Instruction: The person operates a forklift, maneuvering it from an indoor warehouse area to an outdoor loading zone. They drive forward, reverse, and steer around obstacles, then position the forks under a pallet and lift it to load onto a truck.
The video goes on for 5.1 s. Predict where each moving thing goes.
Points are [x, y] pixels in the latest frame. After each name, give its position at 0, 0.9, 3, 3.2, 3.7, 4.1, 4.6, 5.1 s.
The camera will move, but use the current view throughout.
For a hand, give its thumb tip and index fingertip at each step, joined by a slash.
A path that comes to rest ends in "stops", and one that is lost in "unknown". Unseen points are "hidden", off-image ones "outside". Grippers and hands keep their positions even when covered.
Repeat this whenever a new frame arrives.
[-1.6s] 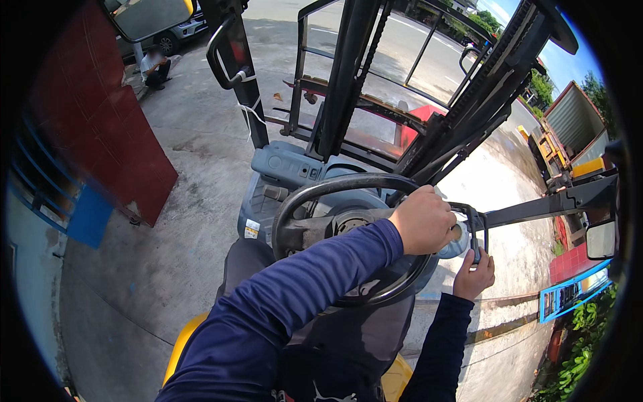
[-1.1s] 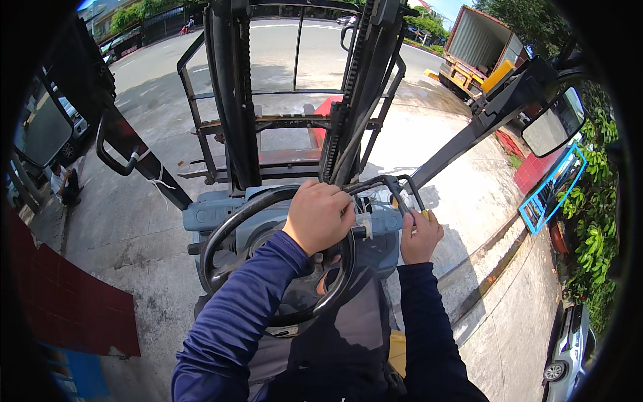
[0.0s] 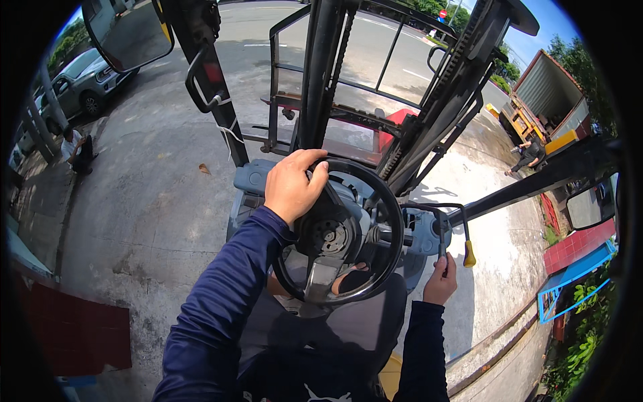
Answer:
black steering wheel: [330, 233] [307, 143] [365, 145] [368, 146] [361, 148] [365, 156] [362, 163] [354, 157]
control lever with dark grey grip: [443, 257] [399, 162] [444, 169] [446, 172] [445, 174] [451, 179] [457, 185] [445, 174]
yellow and grey forklift: [337, 181] [287, 121] [391, 126] [395, 126] [388, 125] [397, 132] [401, 141] [382, 128]
left hand: [324, 165]/[323, 156] [329, 106]/[326, 107] [415, 152]/[417, 149] [418, 154]/[420, 152] [412, 170]/[415, 167] [402, 195]/[410, 191] [367, 198]/[375, 193] [359, 194]/[367, 188]
right hand: [443, 261]/[448, 255] [400, 165]/[403, 166] [443, 170]/[446, 169] [446, 170]/[449, 169] [443, 172]/[447, 172] [449, 176]/[453, 175] [453, 181]/[457, 180] [445, 172]/[448, 171]

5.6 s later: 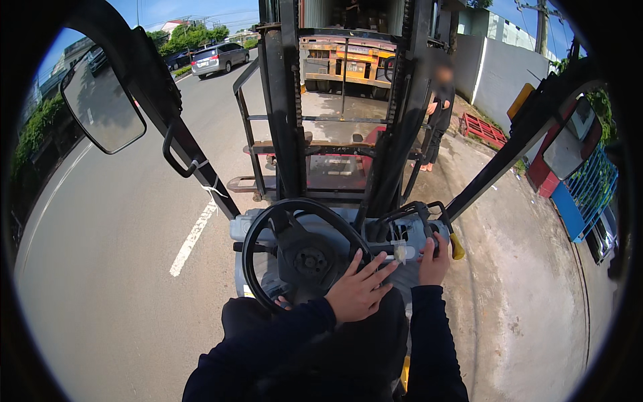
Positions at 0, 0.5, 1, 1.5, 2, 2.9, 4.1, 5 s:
control lever with dark grey grip: [431, 239] [418, 245] [410, 249] [412, 252] [404, 238] [391, 216] [388, 205] [396, 262]
yellow and grey forklift: [327, 213] [299, 212] [274, 222] [282, 222] [275, 224] [321, 218] stops
left hand: [376, 299]/[386, 288] [260, 219]/[260, 204] [234, 295]/[231, 278] [346, 318]/[352, 304] [347, 253]/[344, 249] [337, 266]/[340, 261] [356, 260]/[354, 261] [366, 250]/[365, 252]
right hand: [428, 242]/[432, 236] [417, 247]/[421, 240] [409, 251]/[414, 244] [405, 258]/[419, 244] [380, 269]/[412, 248] [374, 237]/[402, 215] [375, 225]/[398, 201] [397, 266]/[402, 265]

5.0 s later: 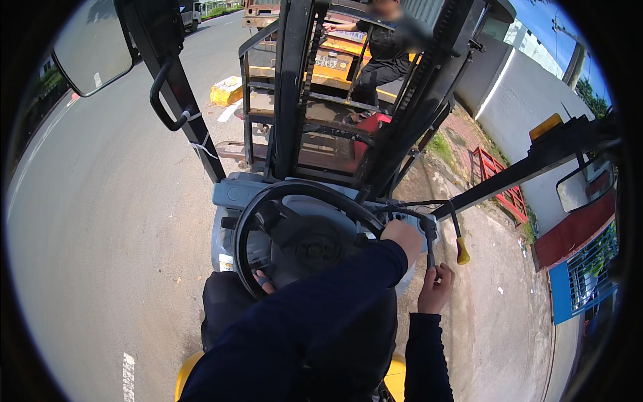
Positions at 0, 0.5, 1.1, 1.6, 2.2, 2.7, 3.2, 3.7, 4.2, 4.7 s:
control lever with dark grey grip: [431, 261] [453, 261] [438, 262] [434, 259] [435, 260] [429, 261] [429, 262] [430, 258] stops
left hand: [408, 246]/[403, 247] [431, 254]/[425, 253] [414, 255]/[409, 255] [409, 256]/[403, 257] [410, 259]/[403, 260] [402, 264]/[396, 264] [402, 263]/[397, 264] [405, 260]/[399, 261] stops
right hand: [432, 267]/[436, 266] [450, 265]/[455, 264] [438, 268]/[442, 267] stops

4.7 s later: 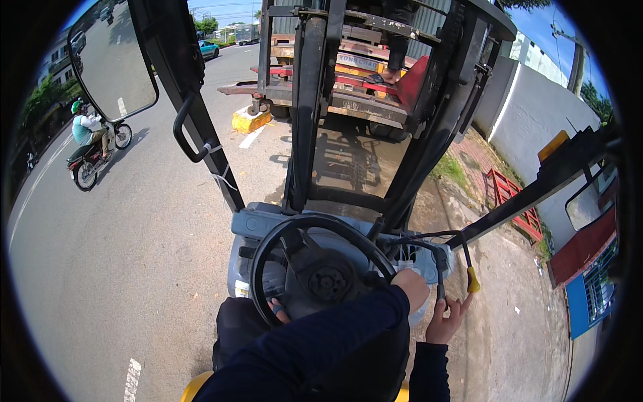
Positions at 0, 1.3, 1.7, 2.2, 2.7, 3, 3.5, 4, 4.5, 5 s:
control lever with dark grey grip: [441, 292] [441, 293] [442, 294] [448, 280] [461, 269] [461, 268] [460, 267] [460, 265] [454, 262] [443, 282]
control lever with yellow knob: [472, 281] [472, 281] [472, 281] [473, 279] [478, 277] [477, 275] [476, 273] [474, 270] [472, 268] [472, 277]
left hand: [416, 296]/[410, 297] [415, 293]/[409, 294] [417, 294]/[411, 294] [418, 292]/[412, 292] [424, 295]/[419, 295] [430, 300]/[426, 299] [440, 308]/[435, 304] [417, 302]/[414, 297] [415, 300]/[414, 291] [409, 301]/[408, 290]
right hand: [442, 303]/[445, 300] [442, 302]/[446, 299] [444, 302]/[448, 298] [452, 287]/[456, 285] [463, 274]/[469, 270] [464, 181]/[477, 155] [460, 114]/[477, 92] [460, 274]/[471, 264] [453, 267]/[458, 264] [442, 288]/[446, 283]

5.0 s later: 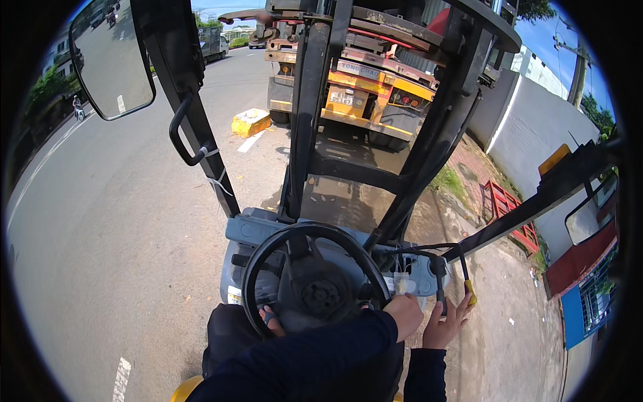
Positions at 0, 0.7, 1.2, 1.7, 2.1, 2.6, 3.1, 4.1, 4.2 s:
black steering wheel: [320, 293] [320, 293] [320, 293] [320, 293] [316, 292] [320, 293] [322, 296] [344, 255] [345, 253]
control lever with dark grey grip: [441, 299] [452, 285] [451, 286] [454, 282] [451, 295] [463, 302] [456, 318] [456, 267] [456, 264]
control lever with yellow knob: [470, 293] [471, 286] [468, 290] [471, 287] [470, 301] [483, 311] [449, 217] stops
yellow and grey forklift: [332, 231] [332, 231] [332, 231] [332, 231] [317, 241] [332, 262] [344, 261] [352, 199] [352, 196]
left hand: [406, 318]/[405, 308] [405, 325]/[405, 310] [406, 317]/[407, 304] [406, 365]/[401, 356] [368, 387]/[377, 378] [266, 367]/[277, 360] [292, 379]/[304, 374] [424, 294]/[430, 283] [425, 288]/[430, 278]
right hand: [439, 305]/[444, 300] [451, 290]/[457, 288] [449, 291]/[456, 288] [451, 287]/[459, 284] [449, 300]/[456, 298] [460, 307]/[466, 304] [454, 325]/[461, 320] [454, 272]/[459, 268] [454, 271]/[459, 267]

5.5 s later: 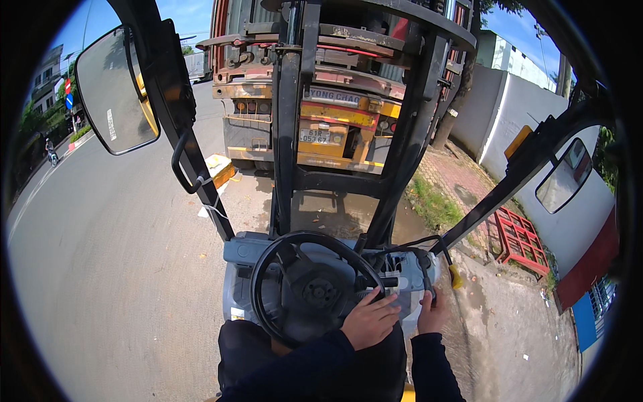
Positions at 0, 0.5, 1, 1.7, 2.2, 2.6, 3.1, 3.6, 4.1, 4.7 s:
black steering wheel: [318, 291] [318, 292] [319, 236] [322, 209] [317, 201] [321, 195] [325, 191] [328, 185] [326, 180] [326, 170]
control lever with dark grey grip: [429, 289] [429, 291] [415, 237] [406, 198] [401, 188] [399, 177] [399, 174] [398, 170] [396, 165] [392, 153]
yellow and grey forklift: [323, 244] [326, 244] [324, 199] [324, 177] [325, 176] [326, 170] [327, 166] [327, 162] [326, 157] [326, 149]
left hand: [390, 326]/[395, 319] [384, 334]/[388, 329] [345, 287]/[349, 281] [334, 251]/[340, 242] [290, 202]/[295, 196] [301, 154]/[302, 148] [307, 149]/[305, 143] [307, 145]/[305, 140] [307, 141]/[305, 136] [308, 133]/[306, 128]
right hand: [428, 293]/[432, 288] [426, 293]/[431, 288] [413, 239]/[418, 238] [405, 199]/[409, 199] [399, 189]/[405, 187] [393, 192]/[404, 179] [388, 190]/[403, 176] [390, 185]/[403, 171] [387, 179]/[400, 166] [384, 167]/[396, 154]

